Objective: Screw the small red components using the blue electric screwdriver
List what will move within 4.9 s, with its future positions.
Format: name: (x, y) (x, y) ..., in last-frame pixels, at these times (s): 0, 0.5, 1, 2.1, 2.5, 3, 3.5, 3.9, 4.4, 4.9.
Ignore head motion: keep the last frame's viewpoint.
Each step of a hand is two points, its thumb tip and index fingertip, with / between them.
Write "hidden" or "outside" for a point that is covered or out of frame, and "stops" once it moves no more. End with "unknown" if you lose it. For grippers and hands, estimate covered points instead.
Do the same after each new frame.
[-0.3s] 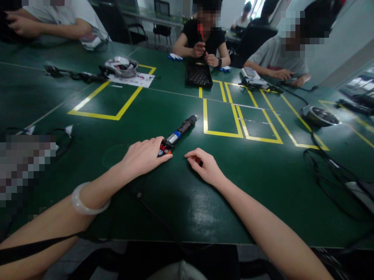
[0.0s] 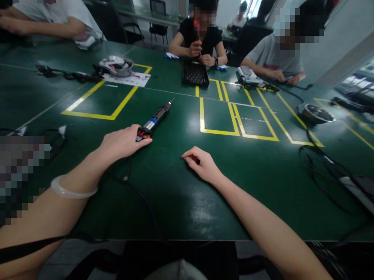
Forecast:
black and blue electric screwdriver: (152, 123) (114, 108) (98, 103) (100, 105) (101, 103) (97, 106) stops
small red component: (144, 138) (109, 124) (95, 121) (97, 120) (91, 111) (180, 160) (180, 164) (179, 163) (180, 161) (180, 160)
left hand: (153, 138)/(139, 131) (121, 125)/(97, 120) (107, 121)/(81, 113) (110, 121)/(92, 117) (102, 113)/(91, 112) (179, 166)/(178, 162) (180, 168)/(179, 164) (179, 167)/(179, 163) (179, 164)/(179, 161) (163, 143)/(162, 138)
right hand: (187, 159)/(183, 160) (188, 160)/(183, 161) (187, 160)/(182, 162) (187, 161)/(183, 163) (187, 161)/(182, 163) (182, 163)/(181, 162) (180, 162)/(183, 163) (180, 161)/(183, 163) (180, 165)/(184, 162) (180, 166)/(182, 160)

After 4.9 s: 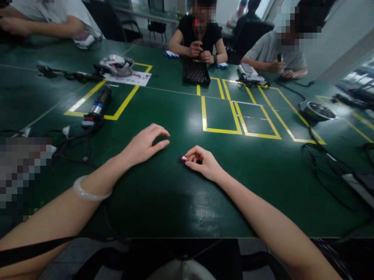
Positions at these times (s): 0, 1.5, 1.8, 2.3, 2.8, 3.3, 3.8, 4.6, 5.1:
black and blue electric screwdriver: (99, 105) (180, 133) (188, 140) (188, 141) (187, 140) (177, 131) (123, 107) (114, 103) (116, 103)
small red component: (185, 159) (183, 159) (182, 162) (179, 161) (178, 160) (166, 149) (118, 123) (107, 117) (162, 136)
left hand: (167, 142)/(166, 137) (173, 156)/(169, 139) (179, 164)/(177, 145) (179, 165)/(177, 145) (181, 163)/(177, 145) (170, 150)/(163, 138) (128, 121)/(110, 117) (115, 117)/(104, 117) (162, 139)/(163, 135)
right hand: (185, 164)/(187, 159) (183, 165)/(185, 160) (182, 167)/(184, 163) (180, 167)/(184, 163) (182, 162)/(181, 164) (189, 159)/(184, 157) stops

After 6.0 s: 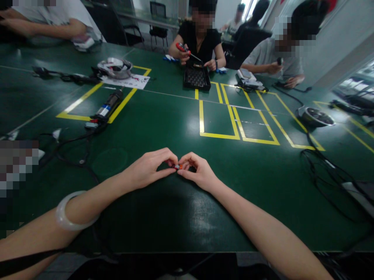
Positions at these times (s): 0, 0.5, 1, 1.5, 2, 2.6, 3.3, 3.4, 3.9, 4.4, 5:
black and blue electric screwdriver: (107, 108) (107, 108) (107, 108) (110, 111) (154, 129) (181, 146) (181, 146) (182, 145) (179, 143) (136, 118) (102, 107)
small red component: (178, 166) (178, 166) (178, 167) (178, 166) (178, 164) (176, 166) (172, 164) (175, 164) (169, 160) (131, 133) (98, 121)
left hand: (175, 170)/(176, 167) (175, 169)/(176, 165) (113, 125)/(91, 117) (117, 128)/(100, 121) (155, 149)/(147, 133) (175, 170)/(174, 148) (177, 165)/(171, 152) (177, 165)/(170, 154) (172, 162)/(165, 150) (140, 134)/(124, 130) (106, 124)/(93, 116)
right hand: (177, 173)/(180, 165) (177, 172)/(180, 166) (178, 172)/(179, 165) (178, 171)/(181, 167) (178, 168)/(183, 165) (177, 170)/(176, 170) (182, 170)/(173, 165) (184, 168)/(176, 163) (189, 163)/(184, 161) stops

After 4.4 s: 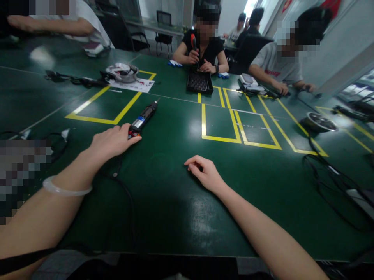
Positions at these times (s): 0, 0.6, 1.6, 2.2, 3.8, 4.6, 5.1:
black and blue electric screwdriver: (141, 120) (109, 109) (111, 109) (111, 109) (119, 113) (187, 146) (186, 148)
small red component: (135, 135) (105, 123) (177, 165) (180, 170) (181, 167) (184, 167) (180, 167)
left hand: (143, 135)/(129, 131) (112, 125)/(100, 117) (177, 170)/(178, 164) (177, 172)/(176, 173) (124, 131)/(105, 131) (178, 171)/(175, 151) (179, 172)/(175, 155)
right hand: (190, 166)/(185, 166) (189, 167)/(184, 167) (182, 170)/(180, 169) (181, 171)/(182, 169) (181, 173)/(181, 167) (186, 171)/(184, 169) (182, 172)/(181, 172)

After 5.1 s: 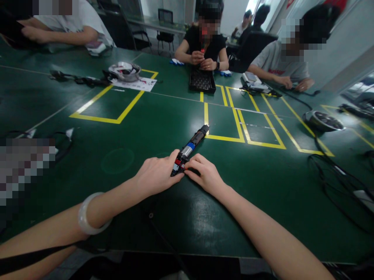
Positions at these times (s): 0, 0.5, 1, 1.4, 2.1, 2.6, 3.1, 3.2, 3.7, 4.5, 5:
black and blue electric screwdriver: (190, 147) (190, 147) (174, 133) (126, 111) (116, 107) stops
small red component: (183, 166) (183, 166) (165, 149) (119, 126) (111, 122) (108, 123) (109, 122) (110, 122) (146, 128) (184, 170) (184, 168)
left hand: (182, 172)/(179, 155) (187, 168)/(177, 159) (170, 150)/(160, 140) (129, 124)/(112, 121) (117, 123)/(106, 119) (120, 123)/(108, 122) (119, 123)/(99, 111) (119, 125)/(103, 115) (148, 133)/(147, 129) (183, 173)/(183, 171) (123, 124)/(105, 115)
right hand: (186, 172)/(185, 171) (191, 170)/(185, 167) (193, 169)/(187, 164) (192, 168)/(187, 165) (192, 169)/(186, 165) (191, 169)/(187, 169) (192, 169)/(187, 170) (192, 169)/(187, 170) (191, 168)/(187, 168) (184, 171)/(186, 169) (186, 170)/(189, 167)

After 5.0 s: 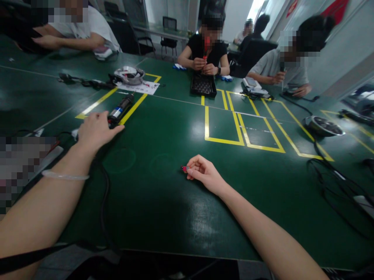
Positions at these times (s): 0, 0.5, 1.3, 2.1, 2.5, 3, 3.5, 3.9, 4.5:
black and blue electric screwdriver: (120, 110) (125, 115) (185, 147) (186, 148) (187, 148) (180, 143) (139, 120) (119, 111) (118, 110)
small red component: (185, 169) (187, 166) (186, 167) (180, 168) (180, 168) (172, 161) (133, 135) (114, 126) (113, 125)
left hand: (126, 125)/(110, 116) (129, 131)/(115, 120) (180, 172)/(182, 147) (178, 175)/(183, 149) (183, 172)/(185, 148) (174, 161)/(179, 141) (141, 135)/(134, 118) (123, 124)/(112, 113) (119, 127)/(111, 124)
right hand: (186, 171)/(189, 168) (189, 167)/(191, 164) (188, 172)/(189, 170) (184, 171)/(181, 171) (185, 171)/(181, 174) (189, 171)/(183, 170) (189, 172)/(184, 173) stops

